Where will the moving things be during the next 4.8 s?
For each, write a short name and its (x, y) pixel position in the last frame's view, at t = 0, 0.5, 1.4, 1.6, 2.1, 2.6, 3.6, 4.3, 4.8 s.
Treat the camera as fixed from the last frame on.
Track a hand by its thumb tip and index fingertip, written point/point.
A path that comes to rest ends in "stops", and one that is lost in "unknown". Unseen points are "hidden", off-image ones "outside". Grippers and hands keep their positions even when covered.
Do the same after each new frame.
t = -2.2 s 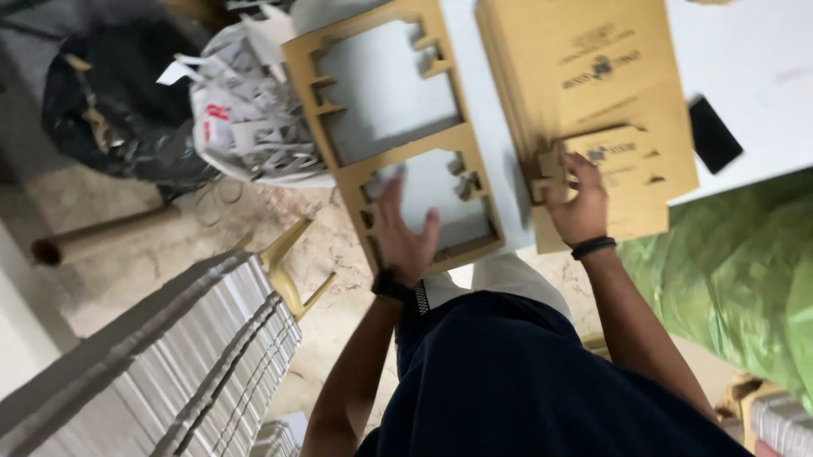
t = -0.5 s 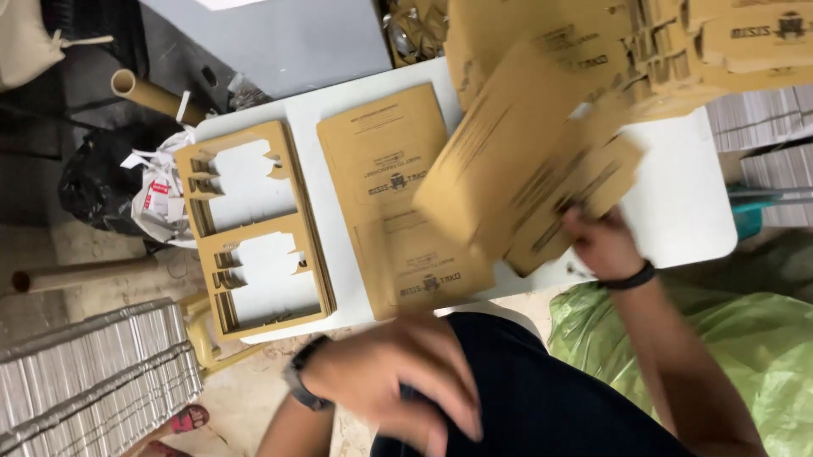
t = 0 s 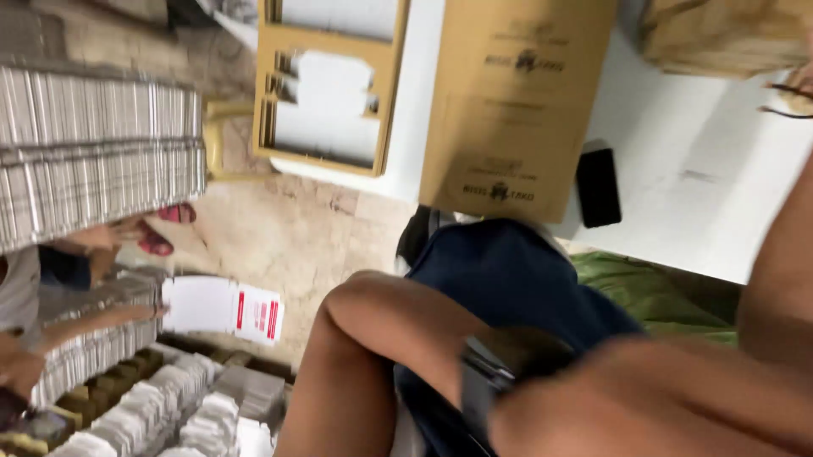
stack of printed brown cardboard sheets: (518, 76) (518, 76) (499, 88) (498, 82) (504, 76) (514, 78) (537, 36) (525, 62) (520, 69)

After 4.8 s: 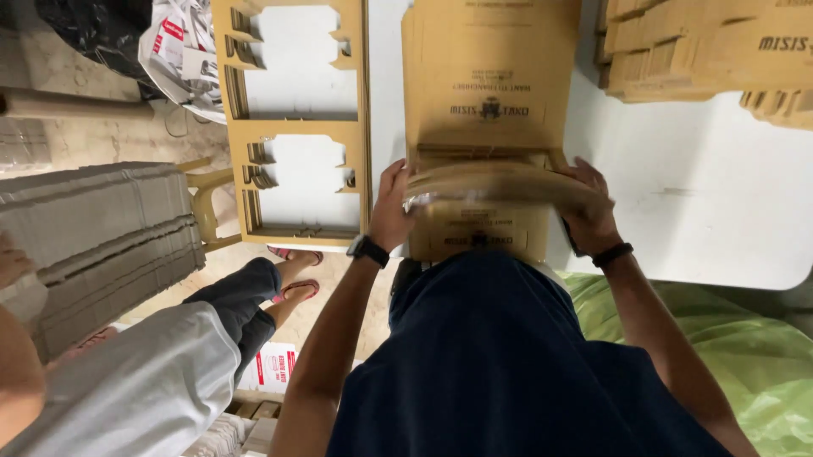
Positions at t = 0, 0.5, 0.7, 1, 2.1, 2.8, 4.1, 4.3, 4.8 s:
left hand: (419, 198)/(411, 165) (435, 211)/(415, 198) (448, 233)/(437, 215) (447, 265)/(418, 233) (438, 239)/(426, 235) (441, 244)/(431, 244) (428, 206)/(420, 231) (423, 210)/(417, 226) (430, 211)/(429, 217)
right hand: (553, 198)/(569, 192) (563, 220)/(560, 208) (540, 241)/(558, 216) (516, 274)/(560, 220) (431, 253)/(447, 262) (451, 248)/(461, 252) (432, 207)/(452, 208) (421, 225)/(451, 237) (434, 222)/(453, 231)

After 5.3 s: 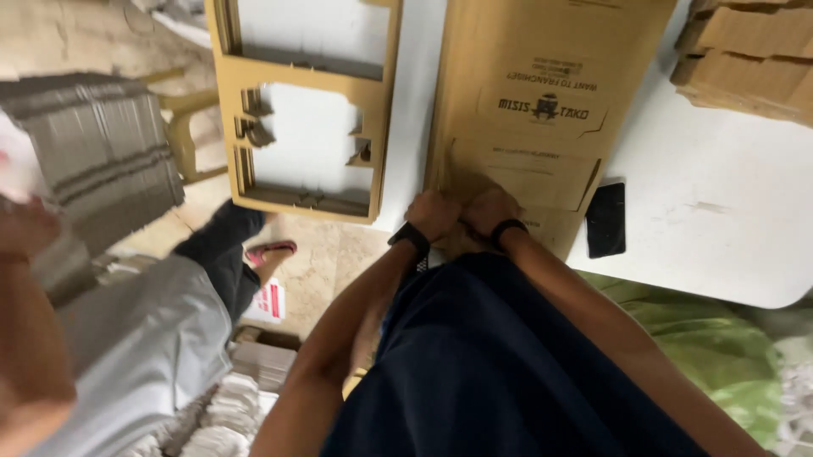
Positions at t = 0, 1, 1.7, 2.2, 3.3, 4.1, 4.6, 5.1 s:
left hand: (452, 205)/(443, 212) (458, 202)/(440, 204) (463, 198)/(440, 193) (462, 182)/(446, 177) (465, 198)/(440, 190) (461, 252)/(447, 227) (462, 252)/(447, 228) (474, 268)/(456, 230)
right hand: (474, 211)/(483, 222) (472, 204)/(477, 217) (471, 199)/(469, 213) (460, 205)/(470, 217) (457, 204)/(464, 209) (592, 235)/(620, 233) (584, 238)/(627, 220) (571, 237)/(565, 234)

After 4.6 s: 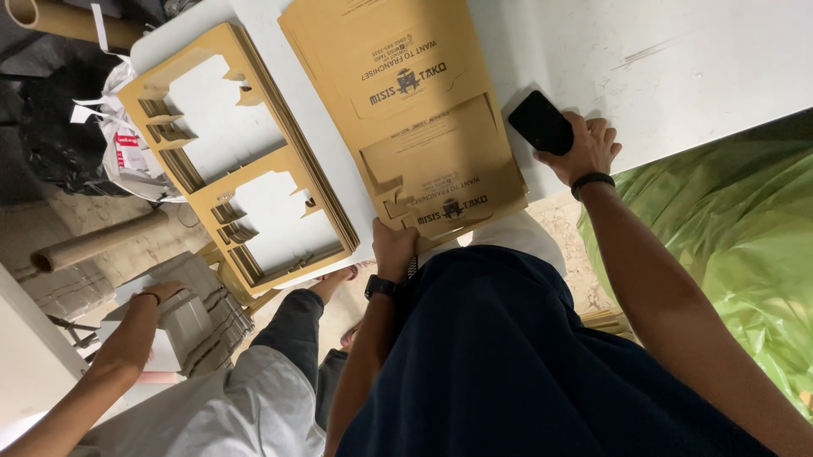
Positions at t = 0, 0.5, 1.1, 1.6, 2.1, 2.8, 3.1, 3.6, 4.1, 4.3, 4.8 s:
left hand: (413, 231)/(396, 219) (419, 234)/(392, 214) (490, 137)/(421, 99) (499, 168)/(437, 111) (496, 171)/(445, 116) (487, 195)/(460, 122) (494, 194)/(461, 122) (491, 199)/(461, 127) (488, 199)/(462, 125) (486, 193)/(463, 127) (478, 173)/(439, 117)
right hand: (535, 158)/(564, 118) (512, 163)/(518, 166) (489, 171)/(503, 179) (507, 167)/(514, 163) (498, 181)/(514, 179) (496, 178)/(491, 182) (493, 183)/(489, 193) (497, 189)/(497, 203) (501, 177)/(503, 188) (504, 175)/(503, 190) (497, 161)/(515, 171)

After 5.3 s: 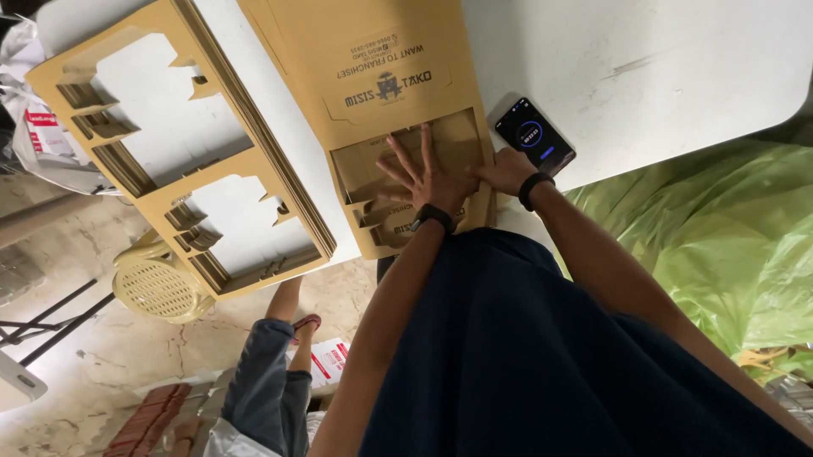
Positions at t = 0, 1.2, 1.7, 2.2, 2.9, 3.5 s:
stack of printed brown cardboard sheets: (384, 93) (373, 88) (382, 81) (383, 87) (391, 99) (396, 110)
left hand: (476, 173)/(422, 124) (455, 189)/(420, 125) (463, 154)/(417, 120) (460, 148)/(418, 122) (452, 235)/(440, 223) (440, 228)/(433, 232)
right hand: (465, 177)/(489, 178) (459, 174)/(488, 191) (475, 156)/(470, 176) (487, 157)/(488, 176) (508, 153)/(505, 162) (443, 225)/(443, 215)

